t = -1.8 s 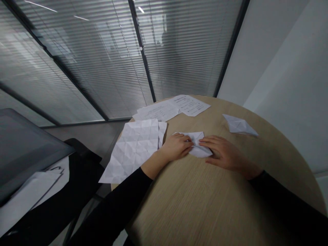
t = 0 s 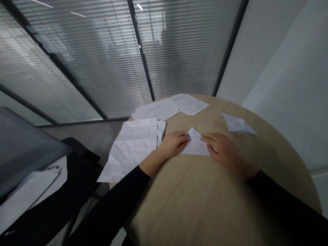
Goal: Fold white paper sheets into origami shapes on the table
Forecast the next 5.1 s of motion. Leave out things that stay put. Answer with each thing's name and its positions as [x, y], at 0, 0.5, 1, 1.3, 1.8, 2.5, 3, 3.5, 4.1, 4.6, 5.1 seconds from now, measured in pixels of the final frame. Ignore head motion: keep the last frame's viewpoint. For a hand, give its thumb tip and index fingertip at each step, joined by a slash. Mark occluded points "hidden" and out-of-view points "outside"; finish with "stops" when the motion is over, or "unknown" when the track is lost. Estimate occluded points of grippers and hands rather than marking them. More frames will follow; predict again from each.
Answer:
left hand: [187, 142]/[189, 143] [181, 141]/[189, 141] [183, 143]/[187, 143] [187, 146]/[189, 143] [188, 142]/[188, 140] [191, 147]/[193, 138] [192, 147]/[187, 135] [192, 147]/[189, 138] [191, 149]/[196, 150] [193, 157]/[195, 149] [191, 145]/[192, 145]
right hand: [208, 145]/[197, 139] [205, 153]/[199, 137] [208, 149]/[204, 135] [208, 147]/[203, 139] [207, 151]/[203, 148] [206, 149]/[199, 143] [205, 152]/[201, 153] [208, 148]/[203, 147] [209, 145]/[207, 144] [208, 147]/[204, 140] [205, 149]/[201, 144]

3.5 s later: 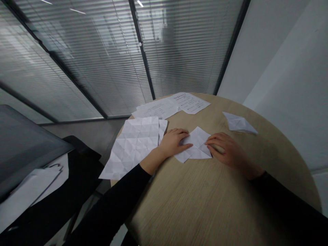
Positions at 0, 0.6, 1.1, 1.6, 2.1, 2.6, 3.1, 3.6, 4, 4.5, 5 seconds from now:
white folded origami paper: [196, 145] [198, 146] [197, 141] [197, 138] [200, 137] [200, 146] [200, 149] [198, 147] [194, 146] [194, 144] [196, 139]
left hand: [192, 146]/[190, 137] [191, 147]/[197, 149] [193, 156]/[196, 148] [191, 144]/[193, 143] [191, 137]/[191, 136] [191, 141]/[190, 132] [190, 145]/[194, 145] [191, 144]/[190, 140] [194, 147]/[191, 136] [197, 155]/[194, 137] [196, 154]/[197, 145]
right hand: [208, 146]/[203, 146] [210, 144]/[208, 143] [209, 146]/[204, 139] [205, 148]/[202, 143] [212, 139]/[210, 140] [211, 138]/[209, 136] [210, 142]/[207, 141] [208, 149]/[205, 150] [206, 160]/[198, 152] [202, 161]/[198, 154] [202, 157]/[199, 155]

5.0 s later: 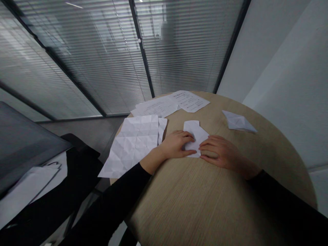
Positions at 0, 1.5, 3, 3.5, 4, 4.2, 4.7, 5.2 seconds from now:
white folded origami paper: [196, 137] [201, 135] [197, 145] [198, 145] [198, 145] [199, 145] [200, 145] [200, 147]
left hand: [195, 153]/[196, 144] [193, 146]/[194, 147] [182, 135]/[181, 136] [182, 135]/[181, 136] [182, 137]/[186, 130] [185, 138]/[186, 132] [191, 144]/[185, 134] [190, 142]/[183, 137]
right hand: [201, 155]/[198, 154] [203, 152]/[198, 146] [212, 155]/[207, 145] [213, 149]/[211, 151] [212, 147]/[207, 139] [213, 144]/[209, 138] [213, 143]/[212, 133] [213, 142]/[216, 139]

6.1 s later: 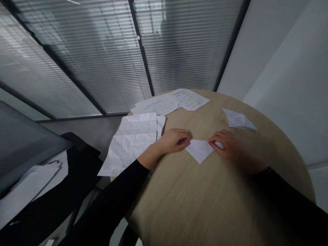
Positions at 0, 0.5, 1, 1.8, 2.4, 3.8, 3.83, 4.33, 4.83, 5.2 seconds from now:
white folded origami paper: [200, 148] [200, 149] [201, 151] [203, 150] [204, 147] [200, 136] stops
left hand: [190, 144]/[189, 144] [188, 143]/[187, 140] [192, 149]/[187, 141] [190, 143]/[189, 142] [193, 147]/[192, 141] [187, 143]/[183, 138] [188, 143]/[183, 138] stops
right hand: [210, 144]/[209, 145] [215, 146]/[211, 145] [208, 147]/[210, 143] [210, 144]/[212, 143] [214, 138]/[208, 136] [213, 140]/[213, 136] [213, 140]/[214, 136] [212, 140]/[218, 137] [214, 138]/[214, 137] [218, 135]/[215, 135]

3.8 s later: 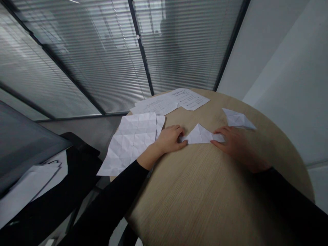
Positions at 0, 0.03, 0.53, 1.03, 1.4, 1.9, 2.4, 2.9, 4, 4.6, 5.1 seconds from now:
right hand: [213, 140]/[213, 136] [213, 140]/[214, 135] [212, 139]/[218, 137] [213, 137]/[213, 137] [218, 134]/[214, 135] [219, 139]/[219, 138] [221, 139]/[218, 139] [218, 140]/[216, 138] [220, 140]/[219, 139] [214, 139]/[215, 138] [211, 142]/[216, 138]

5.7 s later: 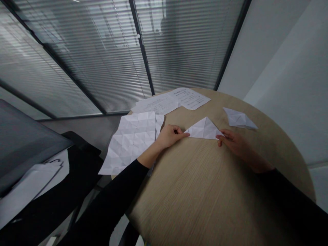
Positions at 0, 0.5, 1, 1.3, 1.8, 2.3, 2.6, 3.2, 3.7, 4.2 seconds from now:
white folded origami paper: [204, 130] [203, 129] [205, 129] [202, 130] [201, 131] [202, 131] [202, 131] [199, 131] [194, 127] [195, 133]
left hand: [190, 134]/[180, 138] [190, 134]/[180, 138] [188, 132]/[183, 138] [189, 134]/[187, 135] [186, 133]/[184, 138] [187, 137]/[187, 137] [186, 133]/[184, 137] [189, 130]/[182, 137] [186, 121]/[190, 131] [195, 131]/[191, 134]
right hand: [217, 136]/[221, 144] [220, 134]/[220, 142] [219, 134]/[224, 144] [215, 136]/[221, 144] [216, 137]/[217, 141] [219, 134]/[219, 139] [216, 136]/[218, 140] [204, 141]/[199, 134] [200, 135]/[195, 133] [193, 136]/[190, 134]

